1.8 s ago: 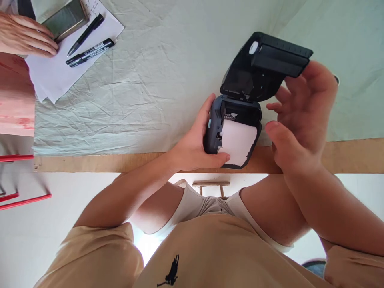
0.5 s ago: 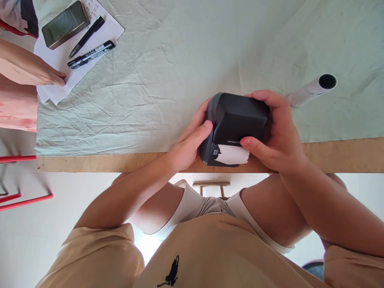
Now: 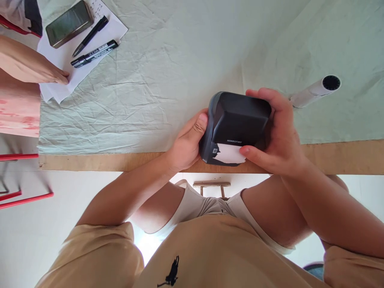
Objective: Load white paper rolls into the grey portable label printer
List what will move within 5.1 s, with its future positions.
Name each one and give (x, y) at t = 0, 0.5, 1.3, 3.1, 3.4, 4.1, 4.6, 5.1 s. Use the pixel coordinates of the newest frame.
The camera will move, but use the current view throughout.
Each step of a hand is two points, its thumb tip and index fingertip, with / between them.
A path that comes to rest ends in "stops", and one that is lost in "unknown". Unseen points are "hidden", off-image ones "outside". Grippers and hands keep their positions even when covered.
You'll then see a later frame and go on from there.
white paper roll with narrow core: (230, 153) (237, 132) (256, 125) (273, 105) stops
white paper roll with wide black core: (316, 91) (316, 91) (316, 91) (312, 93) (294, 102) (232, 135) (237, 140) (229, 162)
left hand: (221, 101)/(225, 125) (228, 117)/(227, 118) (228, 118)/(228, 107) (227, 121)/(227, 105) (227, 120)/(228, 104) (232, 146)/(225, 106) (228, 164)/(218, 90) (227, 146)/(227, 115)
right hand: (225, 151)/(246, 94) (277, 121)/(281, 95) (248, 133)/(244, 112) (285, 107)/(312, 62) unknown

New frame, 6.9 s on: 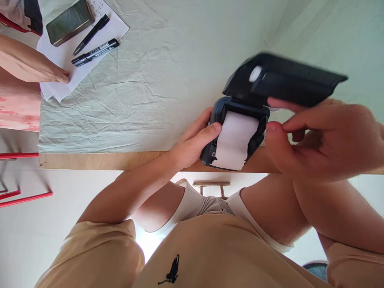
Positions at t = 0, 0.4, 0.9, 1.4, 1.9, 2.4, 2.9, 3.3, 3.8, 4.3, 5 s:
white paper roll with narrow core: (274, 104) (274, 104) (274, 104) (274, 104) (274, 104) (274, 104) (275, 122) (271, 118) (256, 120) (235, 122) (237, 136)
white paper roll with wide black core: (236, 137) (235, 140) (240, 137) (359, 83) (309, 92) stops
left hand: (223, 118)/(230, 118) (227, 124)/(228, 123) (223, 115)/(227, 106) (224, 111)/(226, 104) (224, 115)/(225, 104) (224, 112)/(226, 104) (221, 112)/(224, 103) (223, 115)/(226, 105) (225, 123)/(225, 104) (222, 127)/(225, 103) (232, 155)/(219, 91)
right hand: (261, 115)/(263, 133) (266, 123)/(251, 139) (241, 139)/(230, 117) (343, 71)/(341, 74) (282, 105)/(304, 75) (264, 118)/(277, 85) (257, 121)/(257, 118) (255, 128)/(251, 111) unknown

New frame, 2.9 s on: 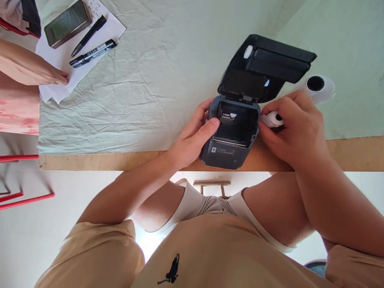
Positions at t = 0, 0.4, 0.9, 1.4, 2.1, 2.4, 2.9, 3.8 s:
white paper roll with narrow core: (272, 120) (269, 116) (253, 119) (234, 122) (235, 136) (237, 139) (235, 151) (231, 154)
left hand: (218, 111)/(222, 102) (220, 113)/(224, 104) (222, 122)/(222, 103) (219, 126)/(223, 101) (230, 154)/(217, 89) (228, 169)/(216, 91) (223, 171)/(218, 93) (209, 114)/(228, 111)
right hand: (256, 119)/(255, 116) (254, 126)/(249, 109) unknown

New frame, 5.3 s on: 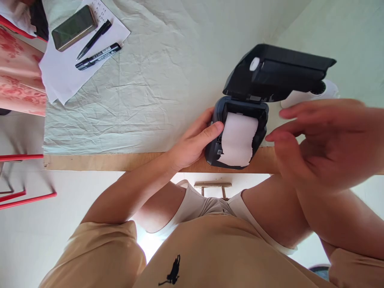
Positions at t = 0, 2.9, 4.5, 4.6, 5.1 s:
white paper roll with narrow core: (239, 136) hidden (276, 117) stops
white paper roll with wide black core: (305, 95) (249, 129) (238, 139) (239, 141) (240, 154)
left hand: (231, 118)/(235, 114) (224, 123)/(231, 109) (234, 158)/(221, 90) (233, 162)/(221, 91) (227, 166)/(225, 96)
right hand: (271, 126)/(259, 124) (246, 129)/(247, 129) (243, 141)/(240, 119) (242, 138)/(241, 111) (249, 132)/(248, 120)

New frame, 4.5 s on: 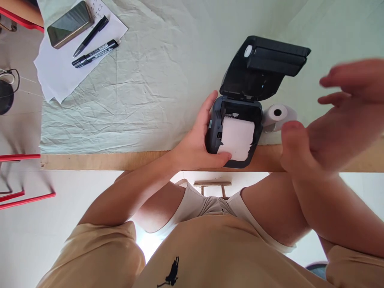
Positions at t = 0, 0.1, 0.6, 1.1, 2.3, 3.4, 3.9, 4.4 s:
white paper roll with wide black core: (237, 137) (239, 138) (239, 152) (233, 156) (237, 130) hidden (336, 88) (314, 93)
left hand: (233, 156)/(220, 87) (233, 160)/(220, 88) (226, 164)/(224, 93) (226, 141)/(229, 114) (222, 115)/(227, 115) (228, 112)/(225, 119) stops
right hand: (243, 139)/(239, 117) (241, 136)/(240, 109) (248, 130)/(248, 117) (232, 135)/(245, 100) unknown

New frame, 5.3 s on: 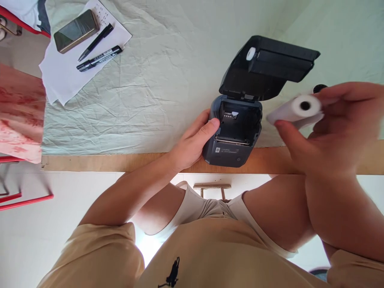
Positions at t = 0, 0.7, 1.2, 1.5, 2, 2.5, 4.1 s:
white paper roll with narrow core: (295, 110) (239, 122) (236, 135) (236, 141) (232, 158) (231, 157) (235, 135)
left hand: (226, 115)/(224, 123) (226, 115)/(229, 122) (233, 152)/(217, 91) (235, 159)/(218, 89) (225, 151)/(223, 107) (221, 143)/(231, 117) (227, 115)/(227, 124)
right hand: (271, 123)/(285, 91) (246, 122)/(238, 132) (255, 144)/(245, 139) (269, 132)/(301, 63) (239, 143)/(243, 99) (237, 144)/(243, 102) (255, 114)/(242, 117)

